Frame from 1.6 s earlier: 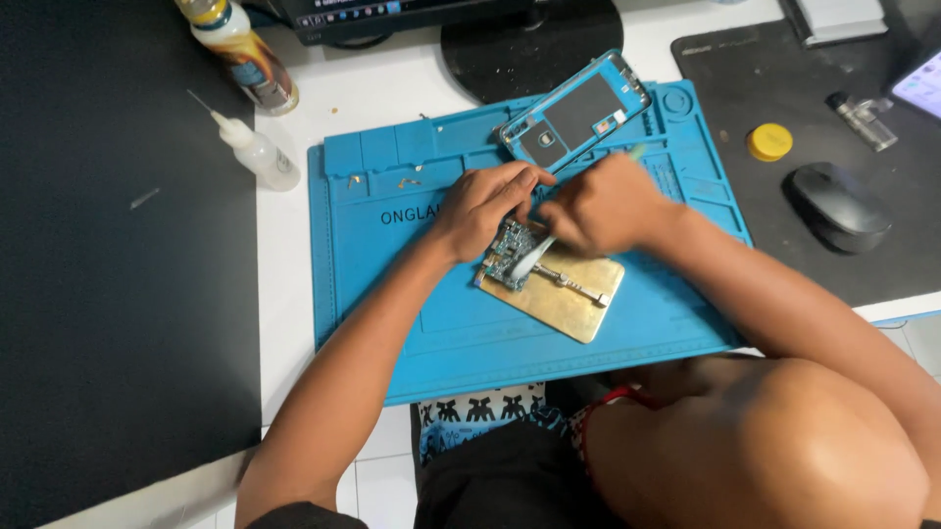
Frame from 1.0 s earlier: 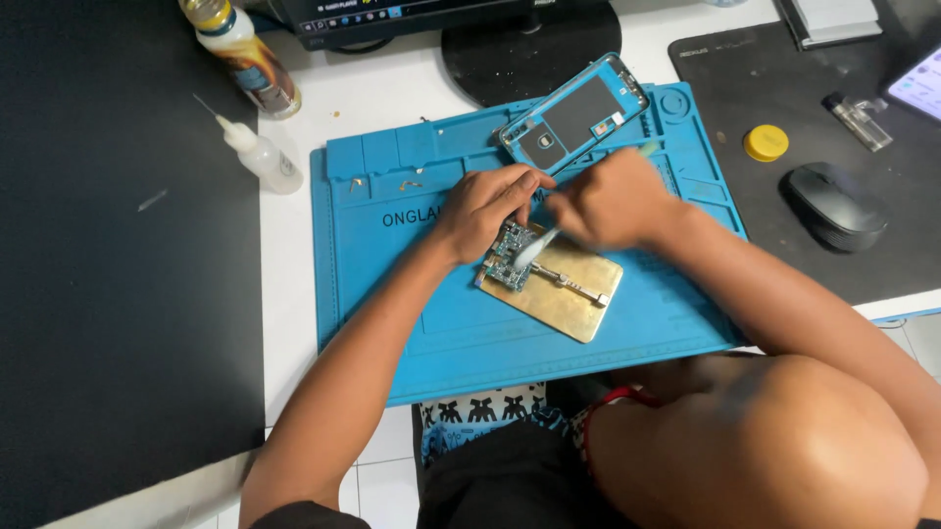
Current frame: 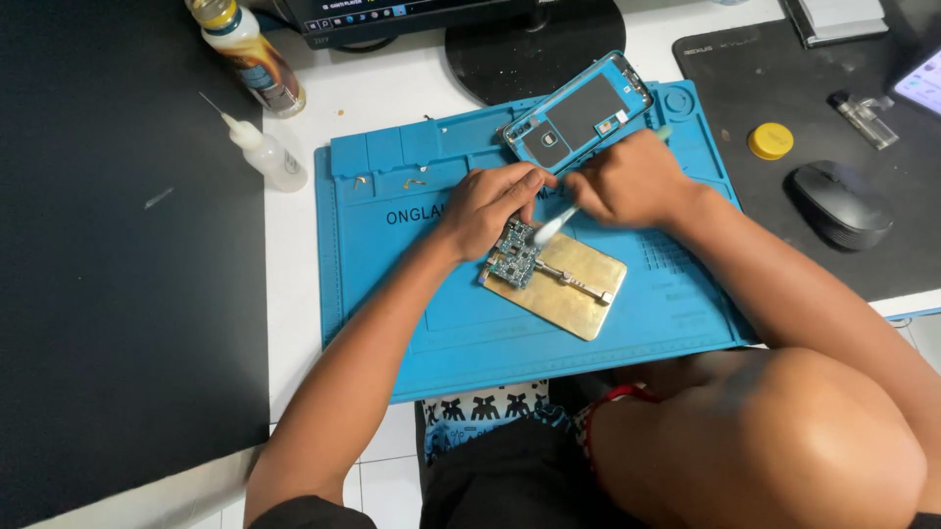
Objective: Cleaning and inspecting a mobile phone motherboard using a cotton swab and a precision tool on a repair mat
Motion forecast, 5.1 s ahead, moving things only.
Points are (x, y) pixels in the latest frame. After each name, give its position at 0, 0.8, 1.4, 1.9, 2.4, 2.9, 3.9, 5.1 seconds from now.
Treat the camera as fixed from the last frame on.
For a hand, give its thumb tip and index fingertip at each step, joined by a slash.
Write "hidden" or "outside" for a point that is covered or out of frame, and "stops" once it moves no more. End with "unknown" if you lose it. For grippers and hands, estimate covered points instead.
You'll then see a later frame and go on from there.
white and green toothbrush: (560, 220) (550, 217) (544, 215) (532, 261) (539, 227) (532, 246) (521, 266) (543, 218)
left hand: (534, 171)/(558, 185) (535, 171)/(559, 178) (535, 172)/(559, 166) (537, 172)/(559, 167) (538, 175)/(560, 172) (538, 171)/(559, 173) (536, 172)/(561, 178) (537, 175)/(562, 182)
right hand: (564, 188)/(603, 199) (557, 191)/(599, 204) (554, 191)/(596, 203) (538, 221)/(579, 228) (549, 199)/(587, 207) (546, 212)/(582, 221) (528, 240)/(564, 228) (550, 232)/(592, 202)

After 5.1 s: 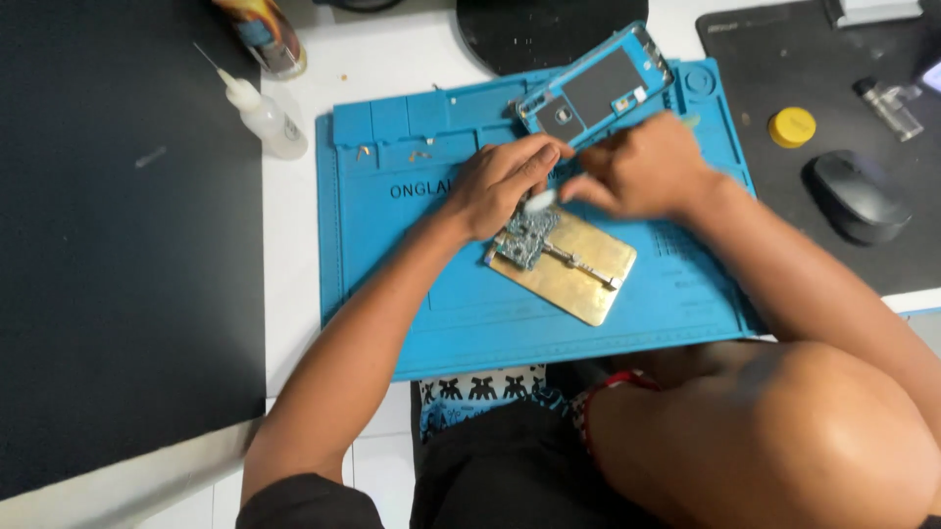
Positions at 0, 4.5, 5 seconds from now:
left hand: (550, 150)/(574, 159) (385, 393)/(392, 399) (416, 419)/(403, 401)

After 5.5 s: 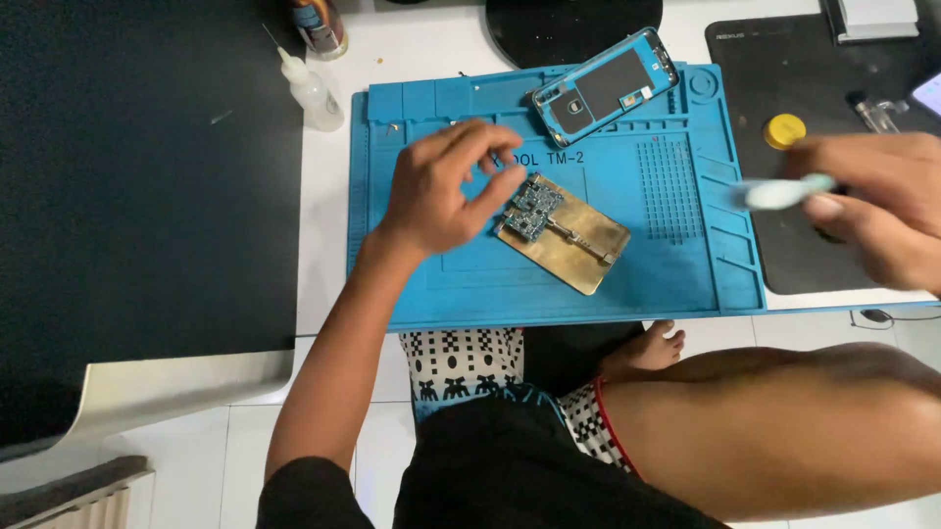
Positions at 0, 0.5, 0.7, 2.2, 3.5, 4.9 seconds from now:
white and green toothbrush: hidden (548, 211) (547, 212) (551, 213) (562, 192) (538, 224)
left hand: (520, 172)/(521, 152) (534, 127)/(556, 145) (540, 138)/(554, 159) (548, 150)/(572, 146) (548, 140)/(574, 136) (548, 144)/(575, 145)

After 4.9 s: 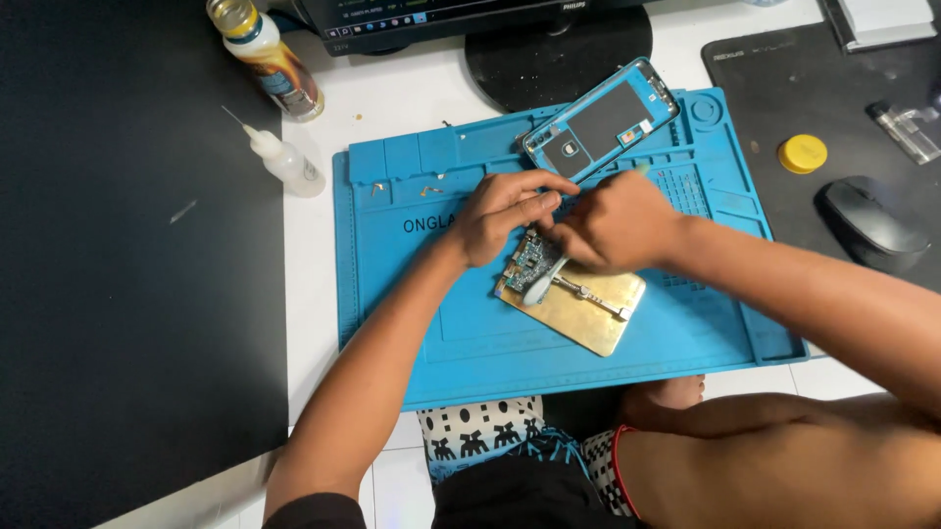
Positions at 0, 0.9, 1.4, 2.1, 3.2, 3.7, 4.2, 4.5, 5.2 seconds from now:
white and green toothbrush: (548, 276) (565, 249) (572, 237) (571, 237) (541, 277) (545, 248) (551, 231) (548, 238) (551, 242)
right hand: (556, 231)/(598, 237) (577, 209)/(613, 220) (586, 199)/(623, 207) (589, 199)/(621, 209) (552, 229)/(590, 236) (562, 210)/(601, 222) (573, 206)/(608, 215) (567, 237)/(606, 220) (569, 248)/(606, 233)

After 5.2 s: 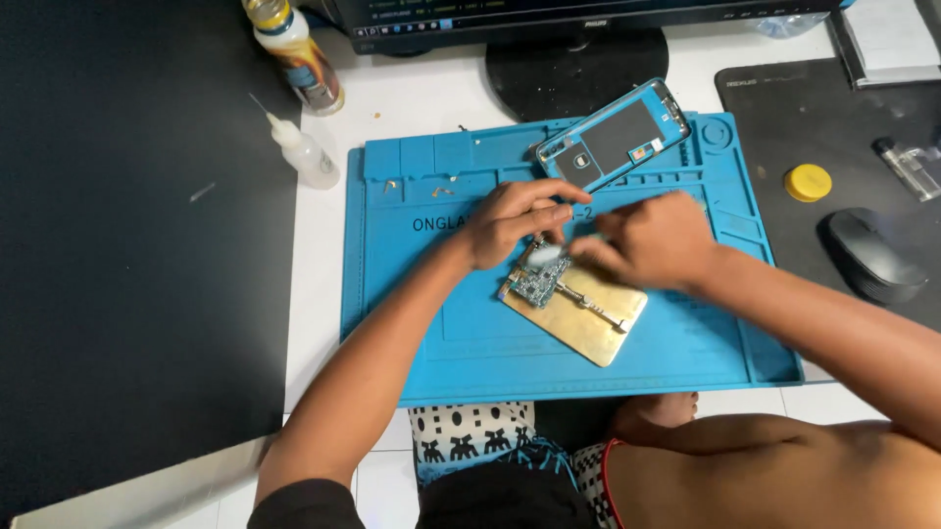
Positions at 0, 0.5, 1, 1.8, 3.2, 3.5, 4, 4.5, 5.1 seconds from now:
white and green toothbrush: (557, 251) (552, 265) (548, 246) (552, 249) (549, 262) (557, 241) (545, 291) (557, 254) (548, 288)
right hand: (574, 257)/(612, 245) (570, 260)/(611, 247) (566, 254)/(606, 242) (569, 252)/(612, 239) (569, 259)/(610, 244) (572, 247)/(616, 232) (559, 282)/(597, 260) (574, 258)/(613, 239) (566, 278)/(600, 254)

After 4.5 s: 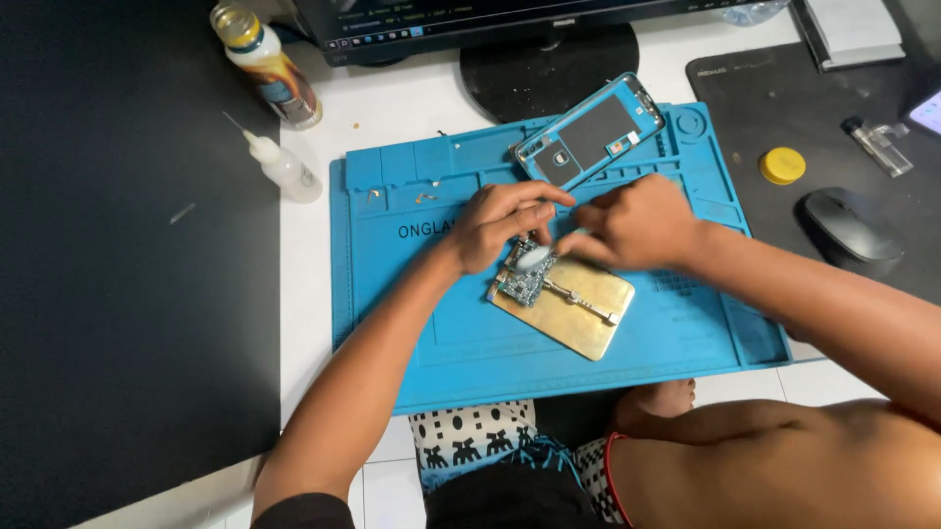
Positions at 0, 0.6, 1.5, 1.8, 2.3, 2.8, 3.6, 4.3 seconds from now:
white and green toothbrush: (544, 253) (537, 287) (554, 247) (540, 271) (550, 252) (536, 292) (541, 284) (542, 285)
right hand: (560, 256)/(598, 234) (553, 276)/(586, 250) (568, 255)/(604, 229) (559, 266)/(586, 239) (565, 253)/(602, 232) (552, 283)/(584, 258) (555, 277)/(590, 252) (555, 279)/(583, 250)

